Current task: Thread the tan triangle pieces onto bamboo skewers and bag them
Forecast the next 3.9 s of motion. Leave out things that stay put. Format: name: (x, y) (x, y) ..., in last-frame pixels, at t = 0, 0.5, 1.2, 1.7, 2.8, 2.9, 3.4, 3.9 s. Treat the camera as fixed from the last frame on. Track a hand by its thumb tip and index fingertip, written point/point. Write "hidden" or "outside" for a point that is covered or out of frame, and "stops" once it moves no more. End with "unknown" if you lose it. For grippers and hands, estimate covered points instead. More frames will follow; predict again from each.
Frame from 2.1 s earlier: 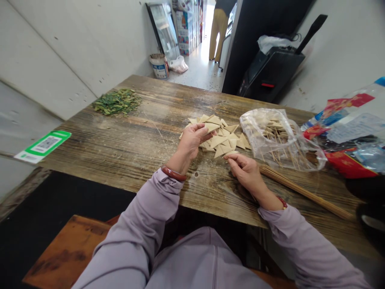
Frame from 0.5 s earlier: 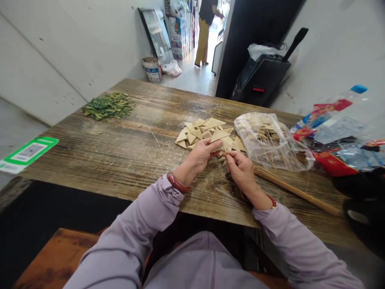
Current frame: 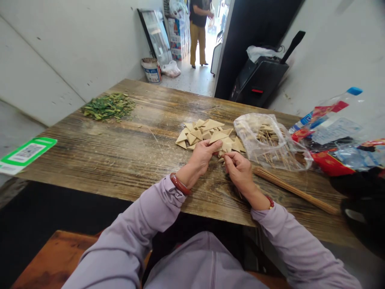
tan triangle piece: (217, 137) (218, 138) (224, 149) (221, 151) (222, 153) stops
left hand: (227, 141)/(222, 144) (228, 143)/(223, 147) (224, 138)/(221, 143) (219, 134)/(215, 141) (208, 125)/(207, 131) (208, 125)/(207, 131) (209, 128)/(205, 129) (210, 129)/(207, 132)
right hand: (224, 156)/(221, 158) (225, 156)/(223, 160) (225, 155)/(224, 161) (222, 159)/(221, 164) stops

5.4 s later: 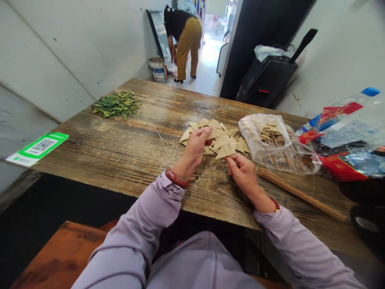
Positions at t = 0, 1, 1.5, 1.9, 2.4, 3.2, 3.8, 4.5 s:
tan triangle piece: (224, 152) (224, 151) (223, 151) (224, 150) (227, 148) (233, 145) stops
tan triangle piece: (214, 132) (213, 132) (212, 132) (214, 130) (222, 138) (229, 147) stops
left hand: (214, 126)/(213, 131) (222, 133)/(217, 140) (221, 131)/(216, 137) (222, 131)/(217, 136) (229, 142)/(222, 147) (234, 149)/(227, 152) (233, 147)/(226, 151) (234, 146)/(227, 149)

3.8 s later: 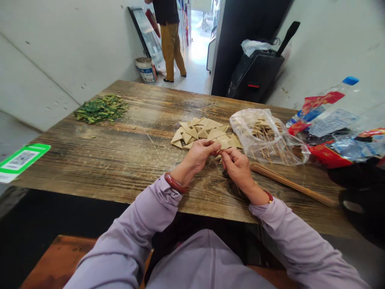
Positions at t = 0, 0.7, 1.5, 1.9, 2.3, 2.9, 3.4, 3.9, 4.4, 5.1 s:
bamboo skewer with tan triangles: (224, 153) (223, 151) (222, 154) (263, 163) (312, 163) (289, 151) (263, 129) (251, 124) hidden hidden
tan triangle piece: (224, 142) (223, 140) (217, 141) (258, 138) (309, 142) (280, 134) hidden hidden hidden hidden
tan triangle piece: (221, 144) (220, 143) (219, 147) (261, 151) (311, 154) (284, 143) hidden hidden hidden hidden
clear plastic bag of skewers: (265, 136) (265, 136) (265, 136) (265, 136) (265, 129) (278, 134) (276, 132) (273, 130) (267, 134) (267, 134)
left hand: (224, 145)/(218, 150) (224, 144)/(218, 147) (205, 128)/(202, 133) (211, 129)/(212, 132) (259, 152)/(266, 132) (262, 130)/(261, 131) (264, 126)/(260, 129) (261, 130)/(256, 132) (241, 138)/(239, 132) (223, 149)/(225, 149)
right hand: (222, 152)/(220, 158) (221, 152)/(219, 157) (222, 159)/(219, 158) (268, 177)/(262, 174) (314, 177)/(305, 174) (293, 159)/(287, 160) (261, 131)/(260, 135) (258, 125)/(252, 126) unknown

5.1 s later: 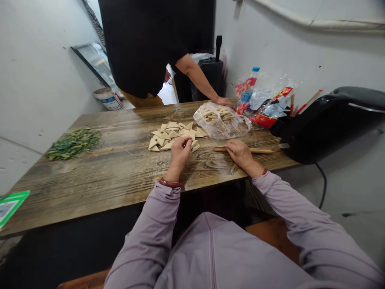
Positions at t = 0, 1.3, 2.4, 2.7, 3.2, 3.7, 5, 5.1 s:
bundle of bamboo skewers: (248, 150) (248, 150) (248, 150) (248, 150) (236, 150) (248, 153) stops
bamboo skewer: hidden hidden hidden hidden hidden (225, 145) (214, 154) (214, 153)
left hand: (191, 141)/(193, 141) (212, 160)/(211, 164) (215, 163)/(214, 164) (210, 164)/(210, 165) (172, 170)/(173, 173) (168, 161)/(170, 165) (192, 145)/(193, 145) (191, 142)/(192, 143)
right hand: (226, 147)/(223, 149) (214, 159)/(215, 159) (214, 159)/(215, 160) (213, 160)/(215, 161) (231, 150)/(229, 152) (221, 146)/(216, 143) (195, 142)/(199, 145) (195, 139)/(199, 142)

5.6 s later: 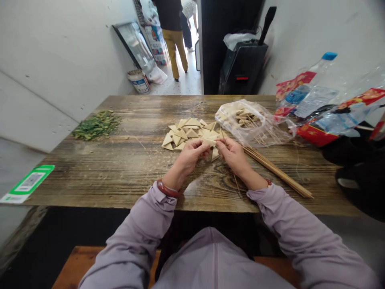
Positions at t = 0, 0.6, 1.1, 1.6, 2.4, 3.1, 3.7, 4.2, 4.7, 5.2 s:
bamboo skewer: (232, 166) (224, 164) (222, 162) (221, 163) (222, 164) (221, 165) stops
tan triangle piece: (211, 140) (204, 141) (201, 139) (201, 138) (206, 142) (206, 142) (206, 143) (207, 144) (211, 146) (206, 142)
left hand: (213, 144)/(210, 149) (198, 135)/(195, 140) (200, 136)/(196, 142) (199, 137)/(197, 141) (205, 139)/(201, 144) (203, 138)/(201, 148) (206, 140)/(203, 151) (207, 141)/(203, 154) (211, 142)/(207, 154) (203, 138)/(200, 149)
right hand: (216, 142)/(214, 144) (212, 156)/(203, 151) (211, 157)/(201, 149) (212, 156)/(202, 150) (211, 155)/(204, 152) (211, 155)/(206, 155) stops

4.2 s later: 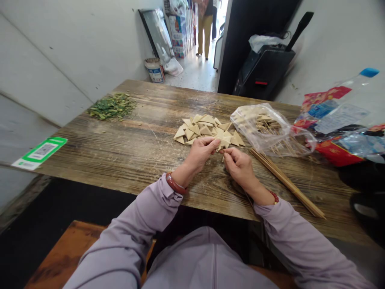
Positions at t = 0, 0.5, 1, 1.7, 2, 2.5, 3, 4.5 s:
bamboo skewer: (232, 169) (234, 170) (232, 168) (236, 171) (235, 170) (240, 168) (242, 166) (231, 170)
tan triangle piece: (223, 142) (225, 145) (221, 141) (226, 144) (225, 140) (230, 140) (233, 137) (218, 152)
tan triangle piece: hidden hidden hidden hidden hidden hidden (210, 137) (205, 129)
left hand: (225, 139)/(217, 152) (228, 141)/(221, 153) (219, 135)/(213, 146) (229, 141)/(219, 152) (225, 139)/(219, 150) (217, 133)/(216, 135) (212, 137)/(211, 137) (204, 127)/(199, 129)
right hand: (224, 154)/(219, 155) (224, 153)/(220, 154) (222, 154)/(218, 156) (223, 150)/(222, 157) (222, 151)/(220, 155) (230, 146)/(227, 150) (234, 142)/(231, 146) (220, 158)/(220, 163)

